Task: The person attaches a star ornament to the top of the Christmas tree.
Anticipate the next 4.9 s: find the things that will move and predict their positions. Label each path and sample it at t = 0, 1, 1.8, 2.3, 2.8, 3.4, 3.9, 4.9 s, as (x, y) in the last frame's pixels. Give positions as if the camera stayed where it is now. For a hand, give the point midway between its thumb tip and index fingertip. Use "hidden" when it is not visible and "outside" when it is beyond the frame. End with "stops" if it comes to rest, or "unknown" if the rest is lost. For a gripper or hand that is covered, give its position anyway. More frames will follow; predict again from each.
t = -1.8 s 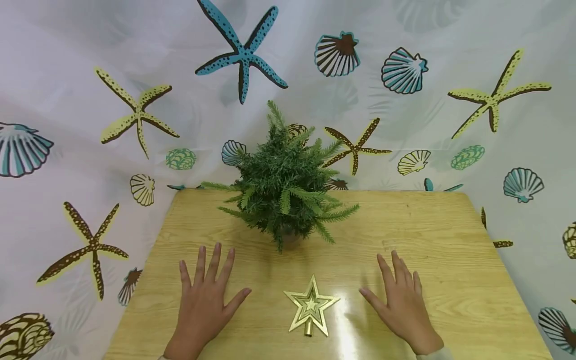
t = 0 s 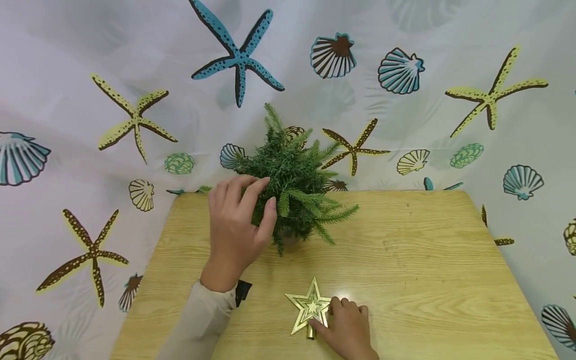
gold star tree topper: (312, 307) (315, 305) (318, 309) (349, 281) (383, 236) (387, 189) (352, 157) (330, 140)
left hand: (258, 188) (277, 157) (277, 165) stops
right hand: (301, 305) (304, 304) (309, 306) (337, 282) (363, 248) (366, 209) (337, 181) (315, 163)

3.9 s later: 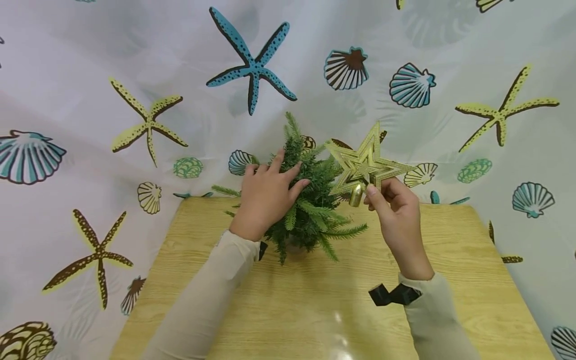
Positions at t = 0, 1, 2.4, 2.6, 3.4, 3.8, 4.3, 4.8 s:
gold star tree topper: (364, 167) (342, 149) (312, 139) (308, 142) (307, 137) (307, 138) (308, 143) (308, 145)
right hand: (347, 191) (326, 172) (299, 159) (298, 158) (295, 158) (297, 159) (297, 163) (298, 165)

